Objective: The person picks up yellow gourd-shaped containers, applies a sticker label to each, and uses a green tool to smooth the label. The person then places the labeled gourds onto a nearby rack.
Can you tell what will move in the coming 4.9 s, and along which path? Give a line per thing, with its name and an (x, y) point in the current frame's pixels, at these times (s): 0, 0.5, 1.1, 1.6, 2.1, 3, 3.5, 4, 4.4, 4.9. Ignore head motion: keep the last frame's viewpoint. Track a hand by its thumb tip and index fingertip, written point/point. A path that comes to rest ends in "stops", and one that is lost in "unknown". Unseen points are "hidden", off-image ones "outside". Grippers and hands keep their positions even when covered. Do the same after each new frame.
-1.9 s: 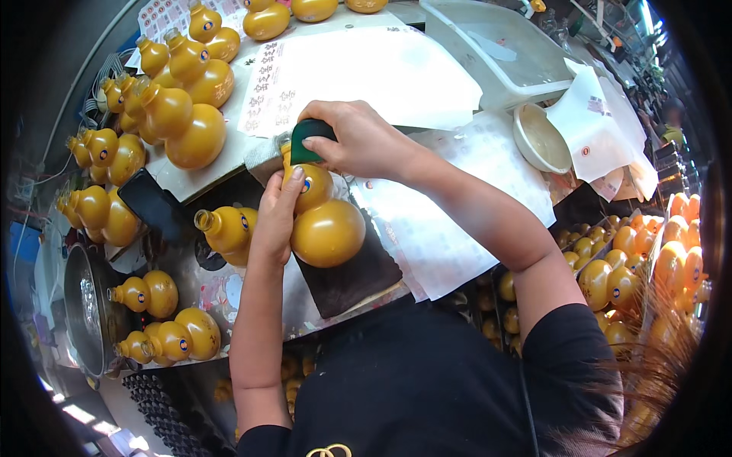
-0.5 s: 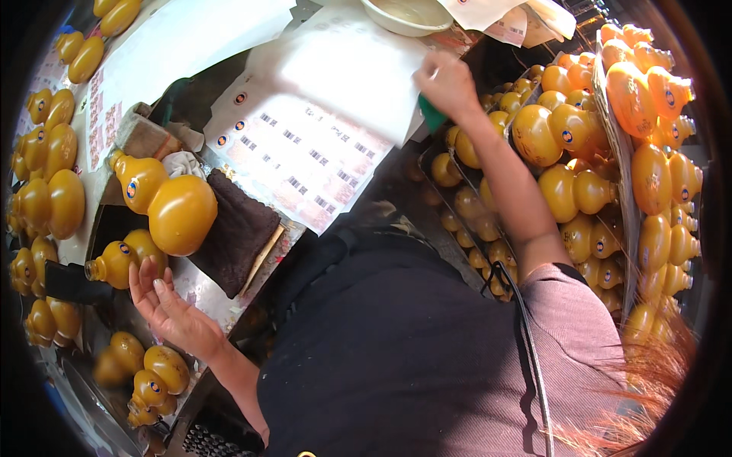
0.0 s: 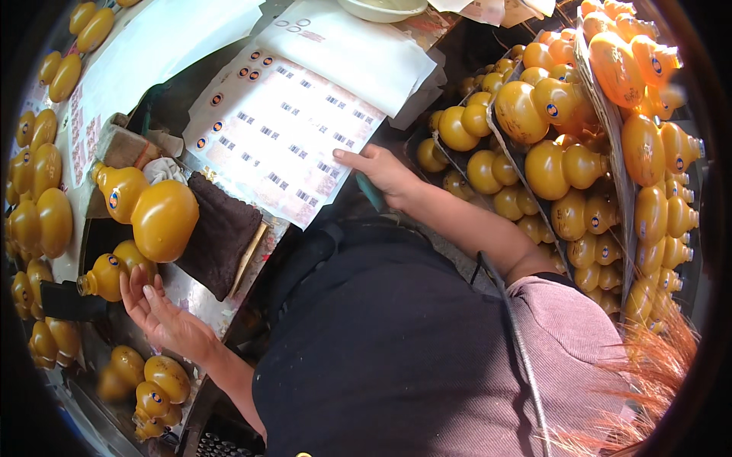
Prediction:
green plastic squeegee: (369, 191) (311, 191) (207, 195) (253, 214) (270, 271) (246, 259) stops
barcode sticker label: (326, 168) (346, 140) (164, 241) (171, 235) (156, 206) hidden hidden hidden hidden hidden
left hand: (143, 292)/(126, 275) (163, 281)/(141, 270) (150, 246)/(131, 227) (163, 237)/(139, 216) (165, 279)/(141, 272) (212, 334)/(192, 333) (214, 329)/(191, 331) (216, 324)/(193, 327) stops
right hand: (335, 147)/(334, 158) (364, 141)/(362, 137) (156, 236)/(125, 236) (176, 225)/(178, 169) (212, 270)/(203, 269) (185, 263)/(190, 266) stops

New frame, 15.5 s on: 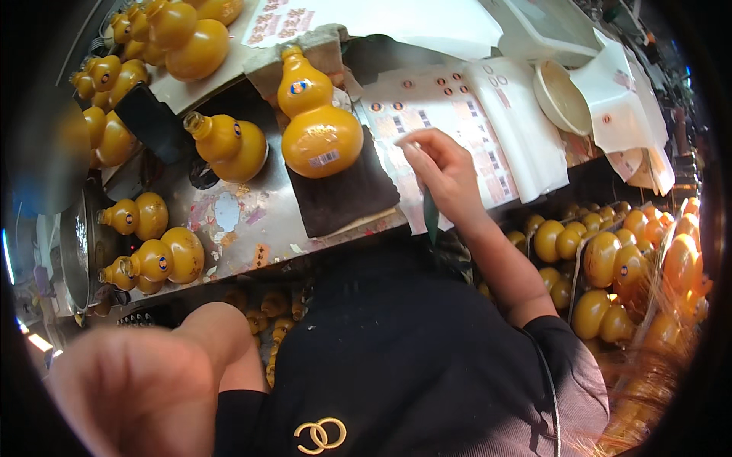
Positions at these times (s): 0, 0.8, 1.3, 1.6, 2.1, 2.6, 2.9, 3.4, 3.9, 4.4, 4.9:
green plastic squeegee: (431, 215) (388, 202) (391, 185) (395, 195) (398, 151) (353, 172) (394, 153) (388, 164) (383, 166) (388, 187) (387, 177)
right hand: (405, 152)/(403, 151) (337, 155)/(349, 115) (341, 129)/(341, 113) (337, 156)/(342, 112) (402, 102)/(383, 103) (353, 176)/(366, 163) (399, 141)/(396, 139) (328, 124)/(346, 114) (334, 115)/(346, 109) (347, 133)/(343, 119) (332, 121)/(341, 119)

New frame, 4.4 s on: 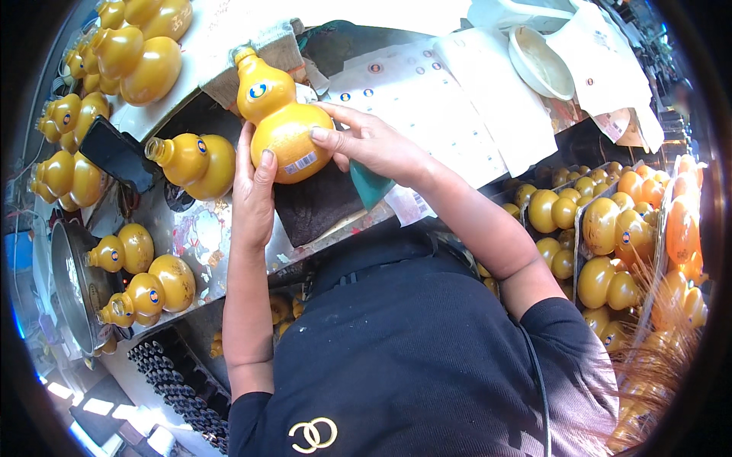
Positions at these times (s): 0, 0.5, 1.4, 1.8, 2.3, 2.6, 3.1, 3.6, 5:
green plastic squeegee: (369, 183) (367, 171) (365, 187) (366, 176) (316, 168) (331, 156) (348, 86) (340, 108) (321, 115)
left hand: (266, 147)/(257, 121) (269, 130)/(256, 114) (257, 149)/(253, 119) (266, 155)/(251, 119) (256, 145)/(255, 117) (257, 143)/(253, 117) (234, 106)/(245, 94) (262, 128)/(247, 103) (259, 133)/(252, 109)
right hand: (316, 133)/(311, 117) (299, 122)/(311, 116) (311, 141)/(314, 108) (324, 123)/(324, 111) (337, 200)/(319, 196) (330, 170)/(331, 140) (351, 71)/(346, 68) (336, 110)/(345, 90) (318, 111)/(323, 92)

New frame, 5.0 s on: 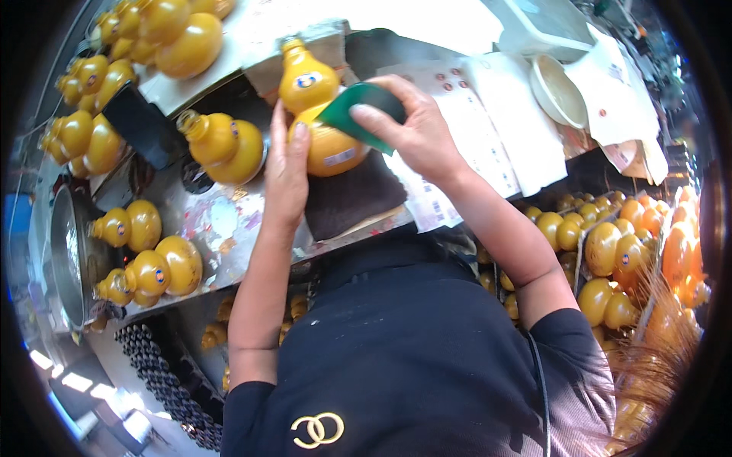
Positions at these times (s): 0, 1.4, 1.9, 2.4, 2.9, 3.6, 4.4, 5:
yellow gourd-shaped bottle: (321, 120) (324, 158) (162, 453) (190, 402) (216, 375) (231, 359) stops
green plastic squeegee: (360, 114) (433, 145) (392, 156) (317, 211) (258, 286) (242, 301) (246, 294) (291, 287)
yellow gourd-shaped bottle: hidden (214, 334) (214, 334) (214, 334) (214, 334) (214, 334) (193, 343) (49, 323)
left hand: (297, 123)/(287, 101) (339, 97)/(313, 102) (136, 392)/(128, 385) (176, 406)/(175, 408) (211, 378)/(213, 381) (231, 361)/(232, 365) (192, 354)/(190, 354) (56, 350)/(49, 347)
right hand: (360, 110)/(363, 94) (446, 113)/(437, 131) (393, 114)/(394, 143) (297, 174)/(308, 203) (233, 261)/(249, 278) (216, 279)/(236, 290) (232, 271)/(242, 284) (278, 255)/(290, 275)

